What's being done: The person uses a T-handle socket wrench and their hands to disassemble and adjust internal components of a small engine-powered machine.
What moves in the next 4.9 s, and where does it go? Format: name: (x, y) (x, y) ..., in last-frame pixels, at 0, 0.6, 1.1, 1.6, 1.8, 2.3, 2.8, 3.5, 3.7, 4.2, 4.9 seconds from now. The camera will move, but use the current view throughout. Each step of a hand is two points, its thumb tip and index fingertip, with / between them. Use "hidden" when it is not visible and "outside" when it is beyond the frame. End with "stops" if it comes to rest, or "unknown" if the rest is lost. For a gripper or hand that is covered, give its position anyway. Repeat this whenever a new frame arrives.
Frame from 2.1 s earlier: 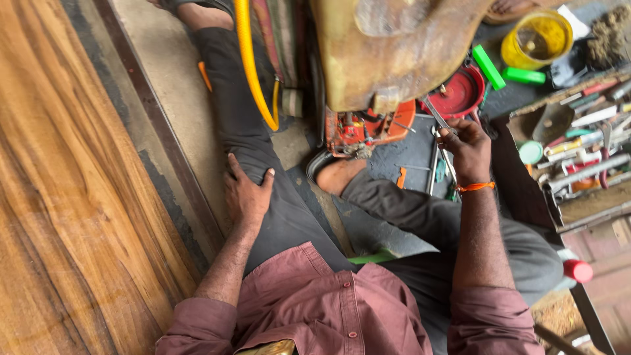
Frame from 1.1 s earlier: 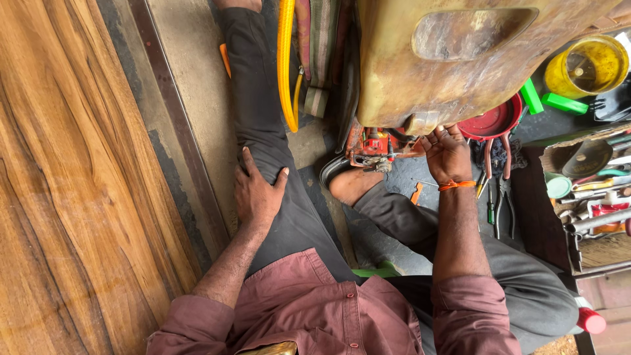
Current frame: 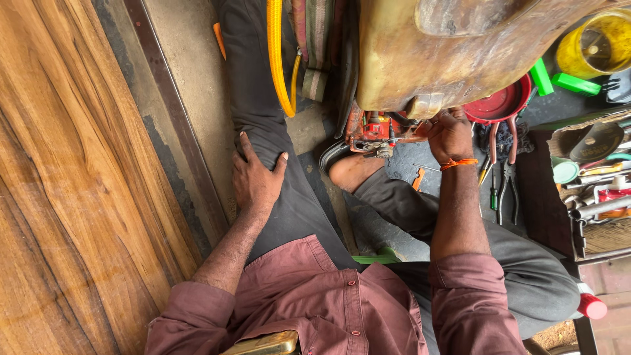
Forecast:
left hand: (285, 157)/(240, 134) (285, 157)/(240, 134) (284, 155)/(239, 134) (285, 156)/(240, 135) (286, 156)/(240, 134) (286, 154)/(242, 134) (287, 154)/(241, 133) (288, 155)/(244, 134) (288, 155)/(243, 134) (365, 159)/(360, 139) (391, 137)/(377, 106)
right hand: (440, 113)/(442, 99) (436, 109)/(442, 97) (431, 112)/(432, 109) (441, 106)/(443, 104) (442, 107)/(447, 101) (437, 111)/(440, 107) (436, 110)/(439, 108) (436, 110)/(445, 98) (438, 115)/(443, 103) (438, 116)/(442, 108) (442, 112)/(441, 113)

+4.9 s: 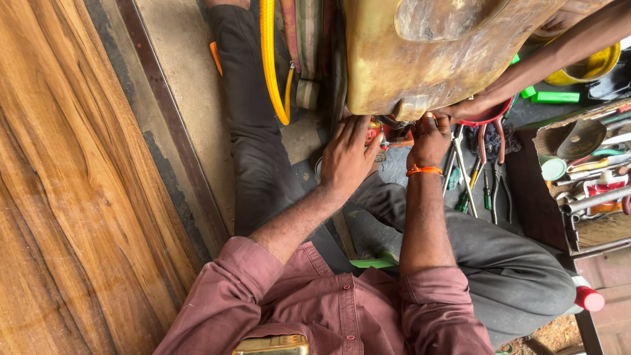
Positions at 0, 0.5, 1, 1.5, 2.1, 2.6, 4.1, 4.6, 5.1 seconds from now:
engine-powered sprayer with yellowed tank: (426, 41) (421, 41) (415, 40) (416, 62) (418, 45) (431, 21) outside (431, 2) (430, 25)
small steel spanner: (410, 124) (409, 125) (422, 127) (455, 171) hidden hidden hidden (438, 180) (438, 180)
left hand: (381, 136)/(365, 108) (383, 141)/(366, 114) (376, 151)/(363, 114) (335, 172)/(332, 157) (347, 180)/(343, 170) (345, 176)/(340, 165) unknown
right hand: (428, 113)/(428, 114) (429, 113)/(429, 109) (453, 126)/(454, 121) (489, 168)/(488, 163) (477, 159)/(464, 152) (439, 154)/(431, 147) (401, 77)/(391, 85) (411, 129)/(397, 129) (551, 154)/(518, 143)

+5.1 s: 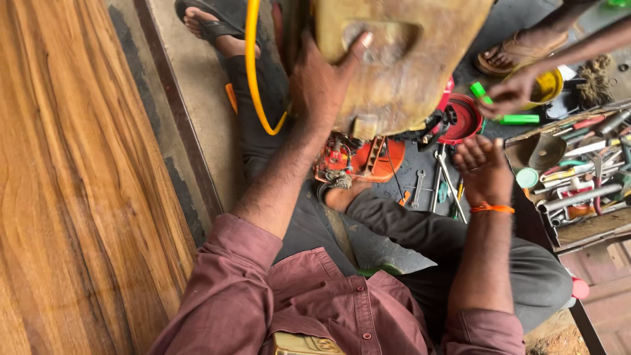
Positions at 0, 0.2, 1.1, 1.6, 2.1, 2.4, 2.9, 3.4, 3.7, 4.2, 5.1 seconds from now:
engine-powered sprayer with yellowed tank: (383, 49) (382, 51) (386, 76) (393, 76) (392, 56) (393, 55) (400, 51) stops
left hand: (366, 42)/(306, 24) (368, 47)/(309, 25) (356, 95)/(305, 66) (320, 168)/(313, 164) (330, 176)/(323, 171) (326, 150)/(295, 126) (335, 150)/(301, 125) stops
right hand: (497, 139)/(473, 137) (522, 142)/(487, 135) (397, 178)/(395, 175) (354, 162)/(362, 164) (344, 140)/(353, 150) (342, 139)/(347, 136) (344, 137)/(350, 137) (346, 140)/(345, 134) (345, 137)/(346, 133) (347, 135)/(351, 137) (347, 142)/(346, 134)

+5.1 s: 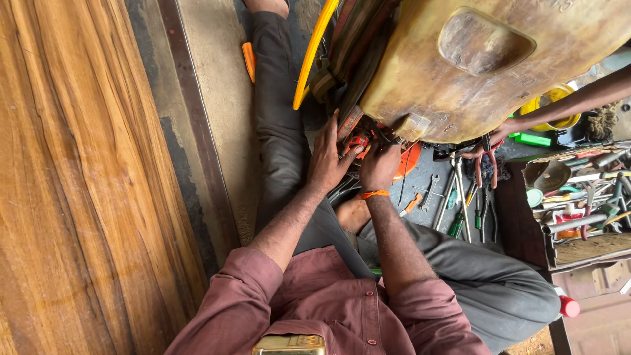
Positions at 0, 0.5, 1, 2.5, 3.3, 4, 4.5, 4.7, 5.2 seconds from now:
engine-powered sprayer with yellowed tank: (473, 51) (467, 47) (477, 47) (467, 41) (462, 71) (465, 55) (469, 61) (466, 62) (448, 64)
left hand: (363, 149)/(334, 111) (360, 145)/(333, 109) (360, 146)/(334, 111) (359, 142)/(331, 107) (367, 156)/(339, 122) (367, 162)/(340, 128) (367, 162)/(342, 129) (363, 162)/(339, 128) (367, 160)/(343, 124)
right hand: (378, 140)/(379, 130) (375, 142)/(375, 130) (376, 137)/(374, 129) (373, 125)/(367, 115) (375, 137)/(380, 137) (377, 145)/(378, 141) (376, 146)/(379, 144) (379, 149)/(381, 146) (373, 147)/(376, 141)

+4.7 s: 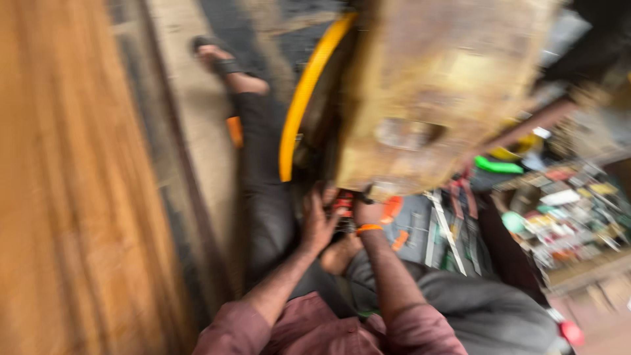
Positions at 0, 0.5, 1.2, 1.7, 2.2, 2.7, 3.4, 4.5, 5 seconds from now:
engine-powered sprayer with yellowed tank: (419, 110) (404, 114) (398, 117) (404, 100) (406, 91) (410, 92) (417, 101) (422, 117) (421, 116)
left hand: (346, 209)/(319, 182) (348, 207)/(322, 178) (362, 209)/(355, 189) (393, 208)/(380, 180) (395, 210)/(375, 175) (387, 204)/(364, 182) (398, 202)/(383, 179) (404, 219)/(383, 187) (404, 216)/(370, 192)
right hand: (362, 192)/(364, 190) (356, 191)/(359, 186) (349, 206)/(353, 203) (343, 202)/(347, 197) (342, 195)/(343, 186) (353, 196)/(363, 185) (405, 194)/(378, 174) (400, 198)/(383, 180) (397, 196)/(381, 177)

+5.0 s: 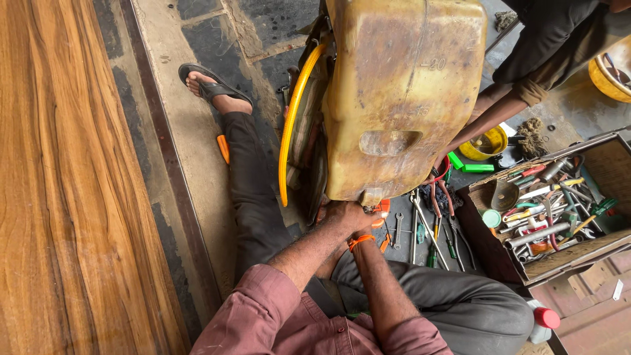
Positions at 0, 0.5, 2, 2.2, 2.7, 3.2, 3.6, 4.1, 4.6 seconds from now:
engine-powered sprayer with yellowed tank: (394, 120) (393, 120) (370, 117) (375, 118) (388, 129) (395, 123) stops
right hand: (378, 197)/(363, 181) (373, 193)/(363, 179) (344, 203)/(351, 206) (343, 204)/(351, 203) (377, 209)/(357, 190) unknown

